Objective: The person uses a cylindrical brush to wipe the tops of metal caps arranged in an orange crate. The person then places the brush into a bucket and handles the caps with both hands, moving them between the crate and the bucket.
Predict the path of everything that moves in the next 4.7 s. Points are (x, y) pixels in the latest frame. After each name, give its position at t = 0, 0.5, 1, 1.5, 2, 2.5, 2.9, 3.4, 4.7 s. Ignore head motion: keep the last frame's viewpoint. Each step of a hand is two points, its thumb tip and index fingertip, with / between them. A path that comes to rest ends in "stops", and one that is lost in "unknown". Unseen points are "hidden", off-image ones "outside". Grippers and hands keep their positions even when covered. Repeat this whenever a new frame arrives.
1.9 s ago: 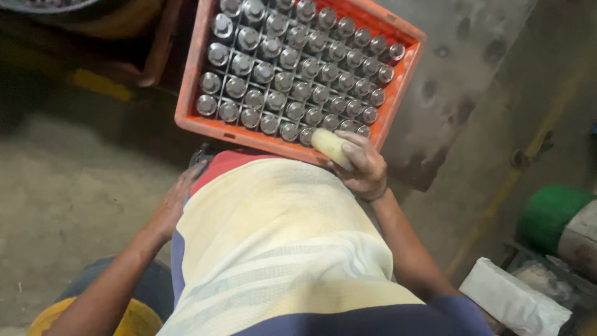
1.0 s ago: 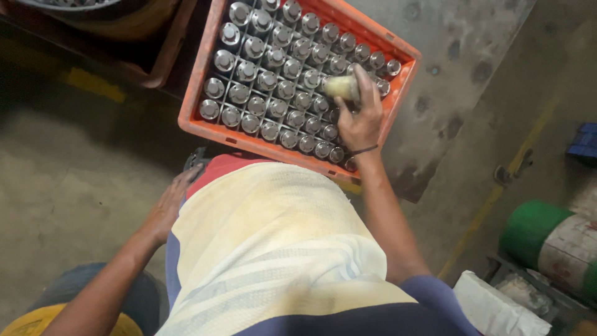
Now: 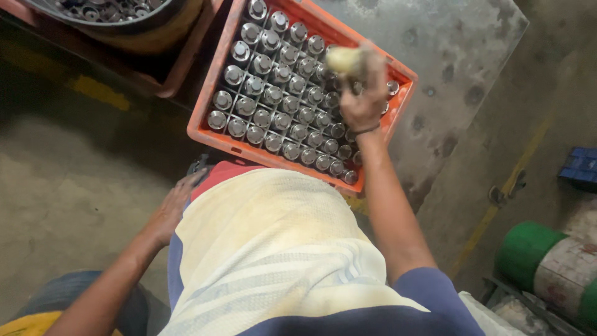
cream cylindrical brush: (345, 61) (315, 119) (293, 159) (269, 175) (265, 157) (273, 133) (285, 101) (267, 80) (231, 151)
left hand: (208, 214)/(202, 171) (198, 226)/(193, 183) (191, 234)/(187, 193) (194, 239)/(190, 199) (192, 241)/(189, 205) (186, 241)/(183, 203) (183, 243)/(181, 205) (182, 244)/(181, 210) (179, 247)/(177, 214)
right hand: (342, 69)/(368, 38) (316, 129)/(329, 110) (295, 168)/(303, 157) (267, 191)/(264, 175) (273, 165)/(268, 144) (278, 140)/(276, 121) (291, 108)/(301, 85) (277, 86)/(277, 61) (229, 154)/(232, 139)

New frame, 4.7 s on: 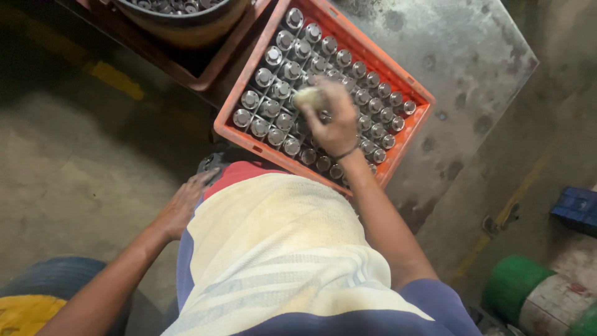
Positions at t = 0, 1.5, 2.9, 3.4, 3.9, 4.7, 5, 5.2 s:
cream cylindrical brush: (311, 98) (280, 132) (235, 132) (235, 120) (241, 123) (253, 106) (249, 103) (256, 90)
left hand: (219, 216)/(221, 179) (211, 221)/(213, 182) (202, 221)/(199, 183) (190, 224)/(188, 188) (189, 226)/(187, 187) (192, 226)/(190, 187) (188, 227)/(186, 187) (187, 232)/(185, 191)
right hand: (305, 104)/(319, 79) (278, 143)/(280, 120) (231, 147)/(234, 127) (233, 131)/(234, 107) (241, 134)/(242, 109) (253, 111)/(258, 84) (249, 110)/(253, 78) (254, 94)/(269, 58)

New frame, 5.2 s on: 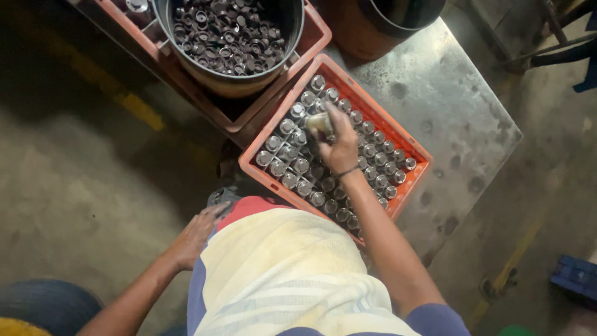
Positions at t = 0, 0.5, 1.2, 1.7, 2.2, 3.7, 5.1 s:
cream cylindrical brush: (319, 123) (328, 114) (339, 95) (338, 85) (337, 87) (283, 120) (247, 176)
left hand: (229, 252)/(233, 212) (225, 256)/(229, 213) (209, 258)/(212, 217) (206, 264)/(209, 221) (205, 263)/(207, 220) (198, 264)/(202, 221) (179, 267)/(185, 222)
right hand: (316, 127)/(335, 98) (316, 121)/(336, 93) (329, 101)/(357, 72) (334, 86)/(355, 53) (332, 89)/(355, 58) (274, 128)/(294, 97) (243, 188)/(250, 159)

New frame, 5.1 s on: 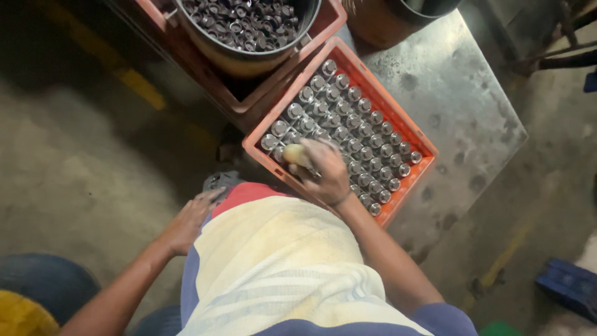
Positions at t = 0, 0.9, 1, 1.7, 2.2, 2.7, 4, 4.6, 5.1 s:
cream cylindrical brush: (298, 156) (343, 181) (337, 182) (381, 197) (396, 203) (411, 200) (383, 119) (346, 72) (335, 29)
left hand: (227, 237)/(231, 197) (226, 235)/(233, 192) (225, 235)/(234, 192) (221, 216)/(232, 180) (229, 209)/(238, 169) (230, 207)/(240, 168) (229, 204)/(238, 164) (211, 196)/(224, 154) (202, 183)/(217, 142)
right hand: (293, 167)/(304, 141) (327, 200)/(341, 180) (331, 198)/(343, 176) (359, 210)/(377, 197) (372, 215)/(401, 205) (390, 209)/(421, 201) (361, 140)/(388, 119) (325, 107)/(350, 78) (321, 66)/(352, 34)

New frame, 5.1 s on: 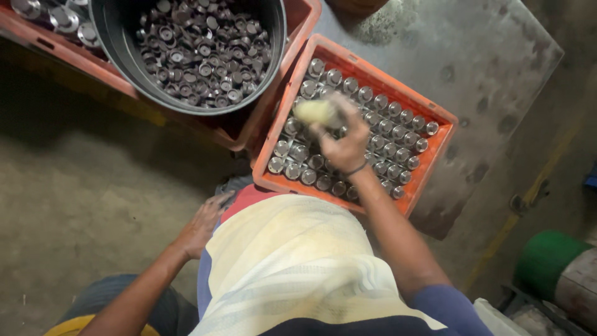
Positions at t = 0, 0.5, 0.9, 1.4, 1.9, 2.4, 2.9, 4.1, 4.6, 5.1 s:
cream cylindrical brush: (318, 113) (285, 80) (245, 39) outside stops
orange crate full of capped metal parts: (353, 133) (353, 133) (353, 133) (343, 139) (346, 137) (406, 116) (406, 86) (407, 114) stops
dark bucket of caps with tan sides: (189, 39) (189, 39) (189, 39) (189, 39) (189, 39) (189, 39) (189, 39) (401, 20) outside (453, 29)
partly filled red-orange crate with dividers: (159, 42) (159, 42) (159, 42) (159, 42) (159, 42) (159, 42) (159, 42) (144, 30) (162, 42) (144, 43)
left hand: (240, 237)/(242, 197) (238, 234)/(238, 197) (222, 238)/(221, 198) (231, 165)/(231, 168) (239, 158)/(236, 165) (310, 132)/(303, 139) (307, 128)/(299, 125) (142, 117)/(128, 99) (148, 113)/(136, 100) (23, 48)/outside

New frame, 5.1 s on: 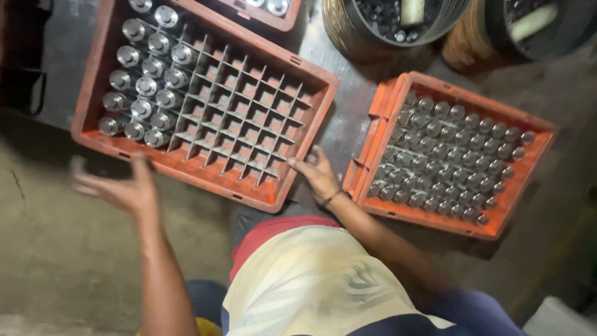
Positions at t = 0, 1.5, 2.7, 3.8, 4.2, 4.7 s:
partly filled red-orange crate with dividers: (205, 98) (501, 192) (466, 166) (220, 123) (144, 98) (111, 83)
left hand: (137, 146)/(72, 147) (369, 192)/(356, 180) (371, 193)/(362, 135) (137, 192)/(113, 177) (126, 178)/(132, 168) (96, 165)/(103, 160)
right hand: (293, 159)/(302, 140) (525, 220)/(518, 195) (536, 215)/(537, 188) (365, 183)/(351, 162) (288, 157)/(271, 142) (270, 137)/(244, 138)

